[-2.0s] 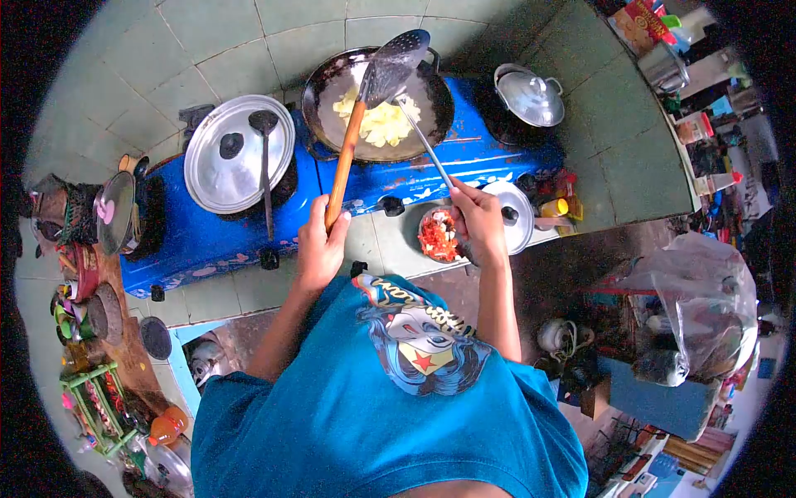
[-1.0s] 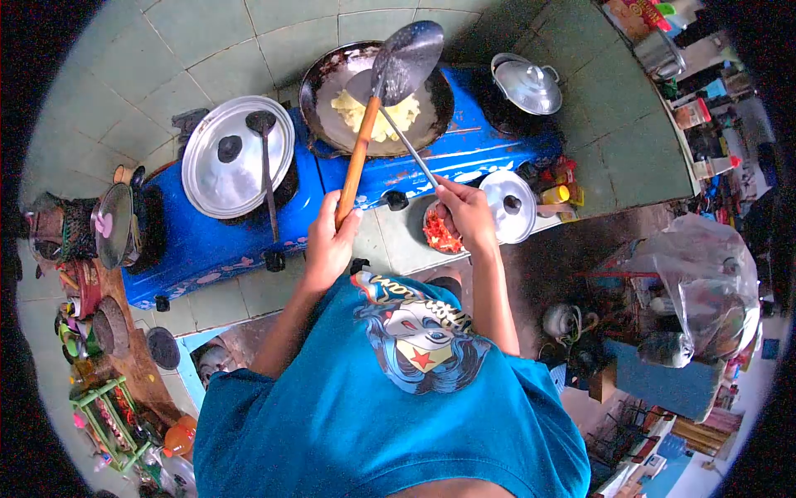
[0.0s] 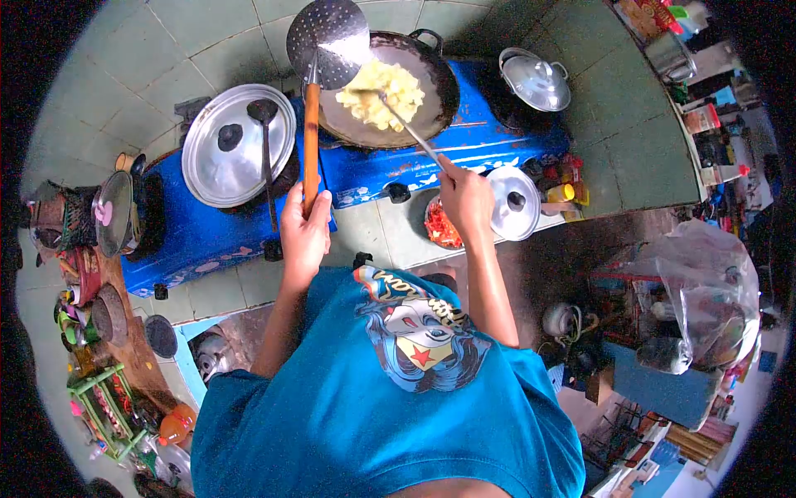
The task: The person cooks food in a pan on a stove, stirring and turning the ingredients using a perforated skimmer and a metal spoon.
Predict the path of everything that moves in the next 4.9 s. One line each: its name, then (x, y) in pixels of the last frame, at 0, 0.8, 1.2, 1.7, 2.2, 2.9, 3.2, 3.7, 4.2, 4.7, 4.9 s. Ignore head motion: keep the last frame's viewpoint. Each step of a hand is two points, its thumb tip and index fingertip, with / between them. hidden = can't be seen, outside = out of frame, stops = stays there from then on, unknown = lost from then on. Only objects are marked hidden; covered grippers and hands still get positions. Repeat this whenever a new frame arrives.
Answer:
perforated skimmer with wooden handle: (313, 77) (323, 78) (369, 82) (383, 95) (383, 100) (393, 83) (391, 65) (390, 94) (406, 94) (397, 93) (383, 96)
long metal spatula spoon: (405, 126) (432, 115) (404, 111) (388, 141) (391, 152) (395, 131) (393, 105) (392, 140) (403, 136) (394, 139) (387, 141)
left hand: (328, 192)/(323, 185) (340, 182)/(346, 180) (386, 171)/(381, 171) (405, 195)/(400, 189) (407, 201)/(402, 194) (411, 185)/(402, 180) (413, 150)/(398, 150) (409, 192)/(397, 188) (411, 194)/(405, 181) (406, 193)/(400, 184) (403, 190)/(396, 184)
right hand: (446, 173)/(444, 158) (461, 169)/(462, 156) (436, 166)/(428, 161) (571, 189)/(584, 169) (692, 442)/(710, 406) (717, 396)/(700, 328) (398, 290)/(409, 269) (358, 291)/(317, 264) (358, 277)/(327, 256) (350, 301)/(309, 269) (351, 301)/(308, 272)

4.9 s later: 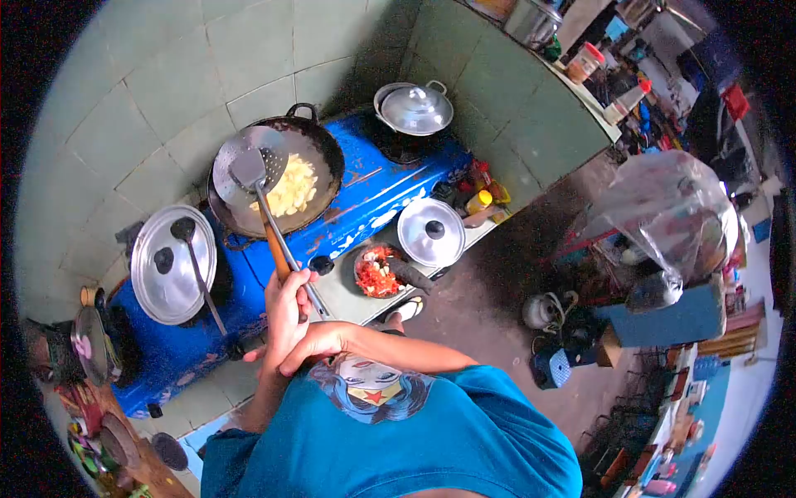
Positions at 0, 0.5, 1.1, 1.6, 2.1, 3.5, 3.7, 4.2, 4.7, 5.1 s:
left hand: (303, 269)/(298, 265) (307, 265)/(302, 266) (319, 271)/(315, 273) (313, 260)/(309, 261) (309, 263)/(305, 266) stops
right hand: (288, 377)/(251, 362) (294, 377)/(259, 370) (314, 378)/(270, 370) (295, 369)/(258, 352) (291, 373)/(256, 357) (301, 376)/(264, 356) (301, 372)/(276, 362) stops

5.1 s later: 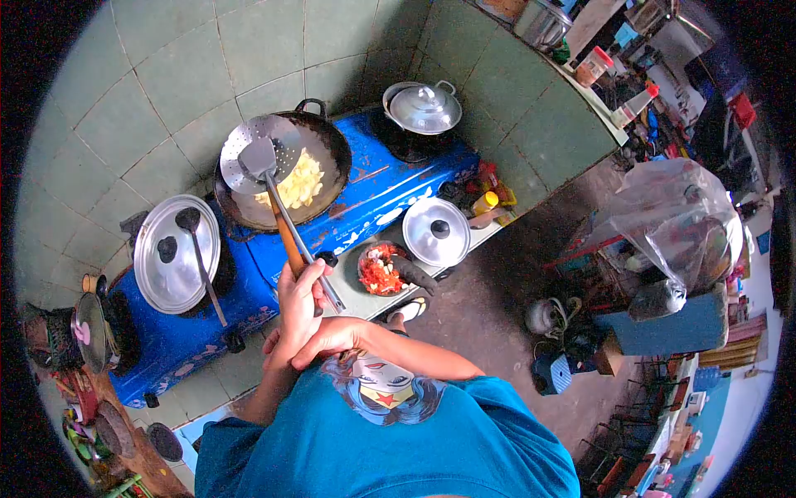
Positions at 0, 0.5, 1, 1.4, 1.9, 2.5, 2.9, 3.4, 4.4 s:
perforated skimmer with wooden handle: (270, 186) (271, 183) (253, 176) (262, 188) (226, 188) (200, 185) (206, 190) (224, 193) (208, 198)
long metal spatula spoon: (286, 219) (287, 217) (274, 211) (284, 213) (345, 183) (321, 200) (338, 162) (309, 204) (313, 208)
pale yellow food slices: (297, 181) (297, 181) (297, 181) (297, 181) (297, 181) (279, 172) (289, 177) stops
left hand: (319, 260)/(313, 261) (318, 258)/(314, 259) (303, 251)/(300, 253) (317, 266)/(313, 260) (277, 268)/(271, 263) (249, 273)/(246, 269) (249, 266)/(241, 271) (259, 263)/(253, 268) (241, 275)/(233, 281)
right hand: (300, 368)/(275, 355) (300, 366)/(274, 355) (330, 309)/(322, 305) (311, 259)/(307, 268) (390, 247)/(389, 235) (372, 231)/(368, 219) (370, 196)/(375, 196) (344, 221)/(349, 224) (360, 232)/(360, 225)

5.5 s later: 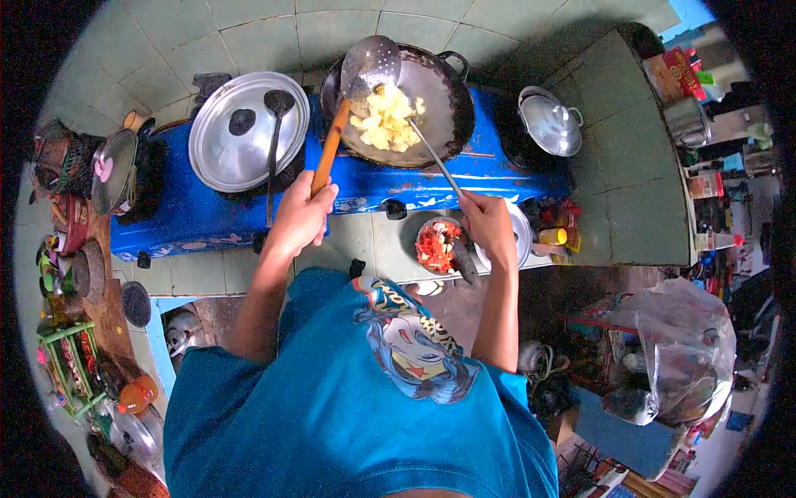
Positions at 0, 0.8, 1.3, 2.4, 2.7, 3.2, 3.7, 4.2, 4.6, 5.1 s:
perforated skimmer with wooden handle: (347, 100) (334, 104) (343, 94) (335, 103) (330, 96) (336, 87) stops
long metal spatula spoon: (433, 153) (434, 170) (466, 140) (436, 168) (433, 165) (427, 159) (436, 133) (434, 168) (428, 170) (433, 153)
pale yellow food slices: (387, 120) (393, 120) (398, 111) (385, 121) (385, 120) (391, 113) (397, 112) stops
left hand: (335, 185)/(331, 185) (317, 199)/(306, 201) (332, 185)/(314, 183) (320, 201)/(311, 201) (313, 197)/(303, 192) (320, 185)/(309, 181) (321, 186)/(309, 180) (318, 187)/(305, 180) stops
right hand: (462, 200)/(460, 196) (474, 225)/(473, 211) (480, 187)/(483, 185) (469, 223)/(469, 211) (472, 224)/(473, 206) (477, 215)/(477, 195) (475, 190)/(469, 171) (482, 227)/(482, 207) (476, 227)/(475, 209) (471, 211)/(471, 196)

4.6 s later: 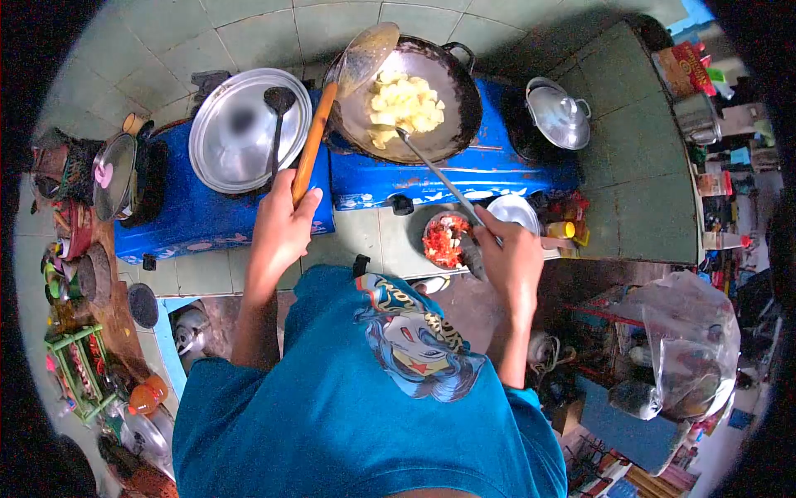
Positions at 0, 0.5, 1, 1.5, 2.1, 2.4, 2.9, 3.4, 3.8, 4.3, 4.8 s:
perforated skimmer with wooden handle: (333, 85) (337, 83) (354, 78) (349, 89) (335, 88) (333, 89) (337, 85) (340, 81) stops
long metal spatula spoon: (435, 169) (440, 151) (460, 131) (443, 148) (453, 164) (447, 170) (443, 157) (444, 132) (439, 140) (443, 138) (428, 151)
left hand: (319, 190)/(305, 182) (323, 186)/(306, 177) (348, 163)/(331, 163) (334, 179)/(325, 184) (307, 194)/(304, 187) (307, 192)/(302, 188) (317, 190)/(307, 182) (323, 181)/(309, 174) (321, 178)/(307, 170) (320, 178)/(305, 170) (316, 183)/(301, 173)
right hand: (484, 227)/(483, 208) (480, 210)/(479, 194) (482, 165)/(485, 163) (481, 196)/(481, 188) (512, 233)/(513, 212) (502, 233)/(501, 212) (486, 212)/(486, 195) (477, 196)/(480, 179) (475, 194)/(477, 177) (474, 189)/(474, 175) (474, 205)/(475, 190)

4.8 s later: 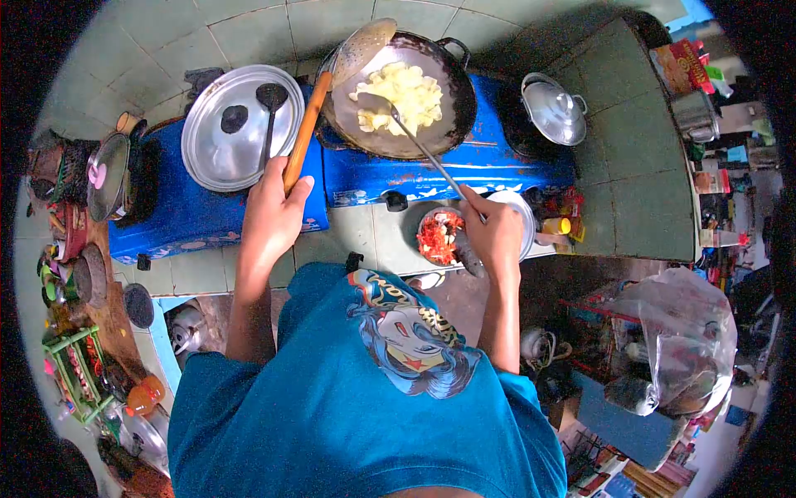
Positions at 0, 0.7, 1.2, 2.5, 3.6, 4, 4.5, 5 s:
perforated skimmer with wooden handle: (328, 73) (328, 76) (329, 74) (334, 76) (335, 78) (339, 67) (348, 80) (332, 98)
long metal spatula spoon: (422, 147) (435, 142) (437, 113) (431, 139) (440, 139) (476, 119) (434, 140) (449, 157)
pale yellow food slices: (398, 98) (395, 101) (395, 101) (396, 103) (393, 102) (395, 101) (387, 105) (389, 113)
left hand: (308, 180)/(293, 170) (307, 178)/(295, 167) (308, 179)/(294, 169) (308, 183)/(293, 174) (310, 181)/(296, 172) (324, 155)/(306, 150) (328, 161)/(323, 162) (292, 195)/(294, 185)
right hand: (468, 202)/(469, 186) (468, 195)/(473, 179) (467, 168)/(471, 154) (465, 193)/(469, 177) (474, 199)/(477, 184) (494, 167)/(496, 161) (465, 184)/(465, 178) (495, 215)/(497, 199)

